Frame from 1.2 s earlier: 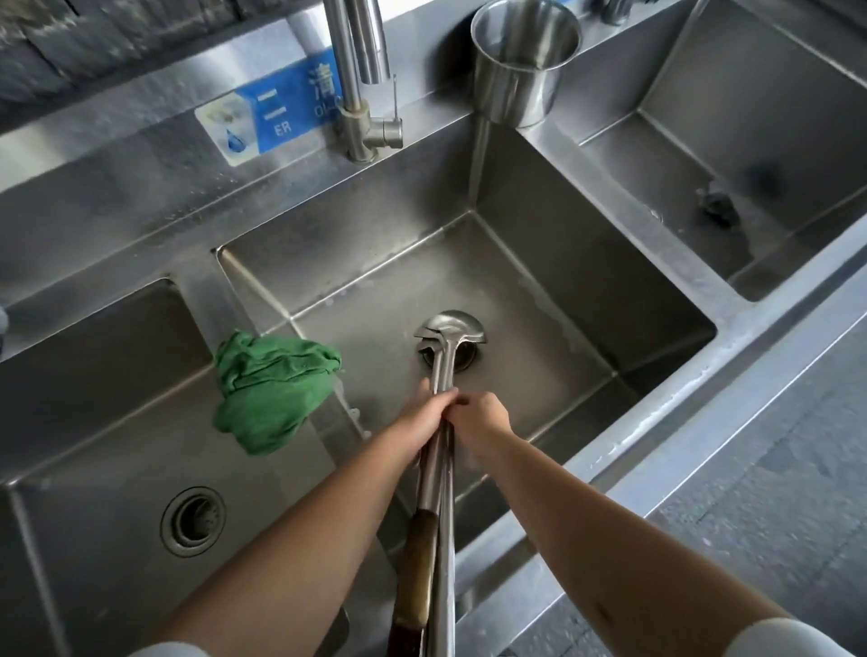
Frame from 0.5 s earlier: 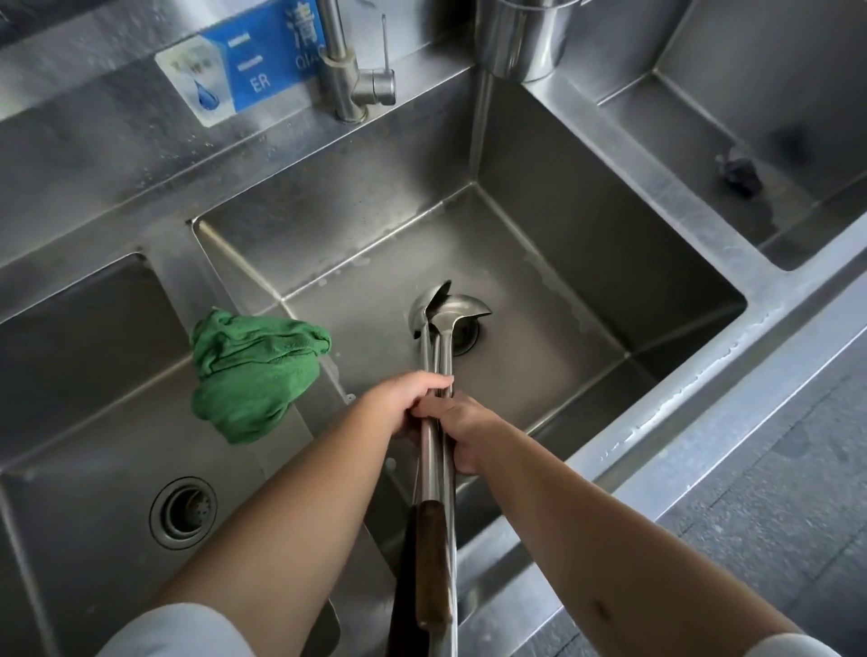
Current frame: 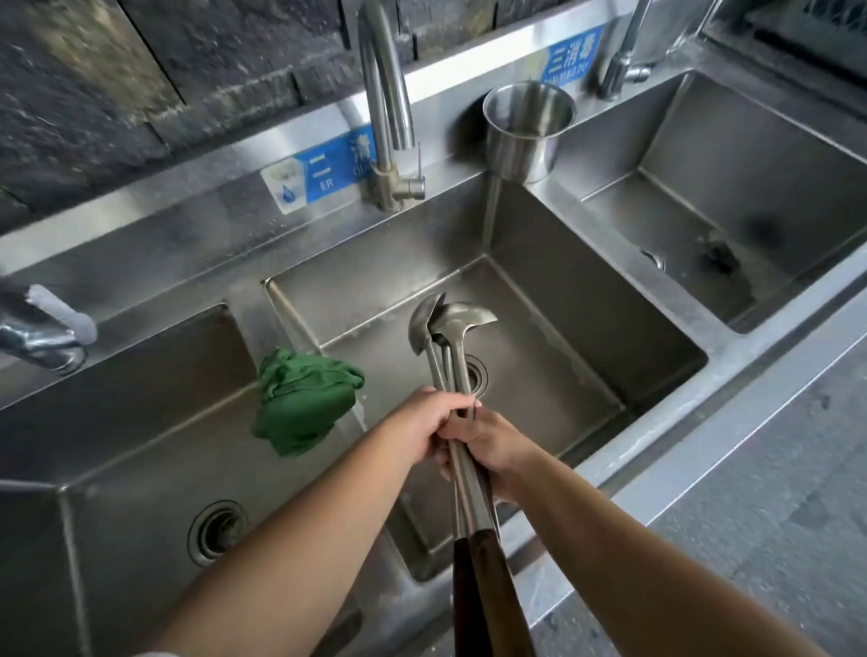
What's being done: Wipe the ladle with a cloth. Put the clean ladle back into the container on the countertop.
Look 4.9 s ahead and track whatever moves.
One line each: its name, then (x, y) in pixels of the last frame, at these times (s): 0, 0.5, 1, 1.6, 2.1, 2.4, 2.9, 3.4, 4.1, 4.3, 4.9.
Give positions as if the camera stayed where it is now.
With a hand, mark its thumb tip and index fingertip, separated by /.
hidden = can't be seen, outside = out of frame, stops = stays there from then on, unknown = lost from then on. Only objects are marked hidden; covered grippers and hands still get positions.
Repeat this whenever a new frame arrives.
bunch of long steel ladles with wooden handles: (467, 467) (361, 449) outside hidden hidden hidden hidden hidden hidden hidden hidden
left hand: (475, 405)/(478, 413) (323, 319)/(375, 358) outside/(51, 524) unknown
right hand: (438, 432)/(435, 437) (299, 416)/(287, 411) outside unknown

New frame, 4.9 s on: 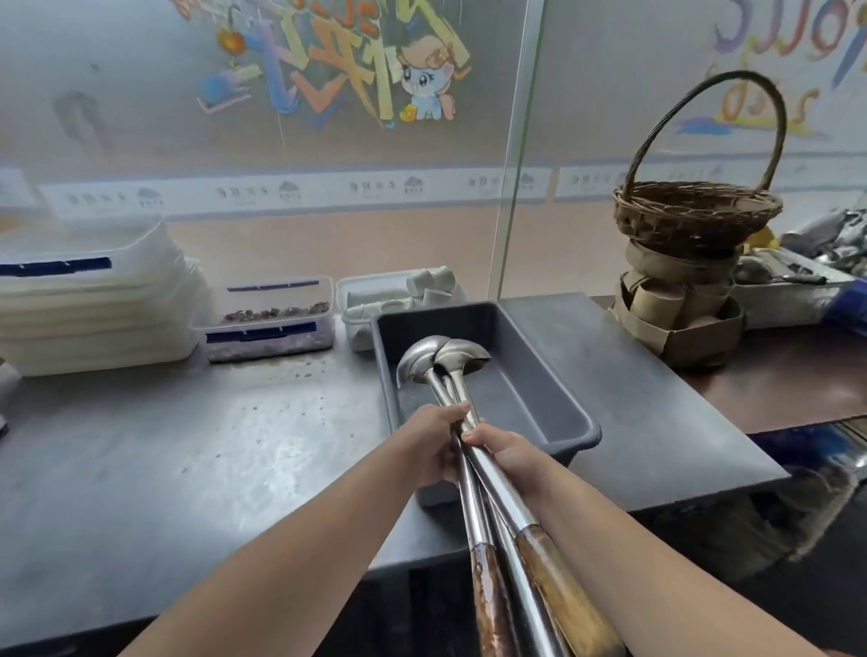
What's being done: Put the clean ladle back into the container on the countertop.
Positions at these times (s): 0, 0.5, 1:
bunch of long steel ladles with wooden handles: (482, 477) (450, 417) (460, 419)
left hand: (471, 407)/(488, 427) (450, 377)/(459, 384) (452, 384)/(463, 390)
right hand: (461, 441)/(449, 454) (440, 394)/(431, 401) (452, 390)/(443, 404)

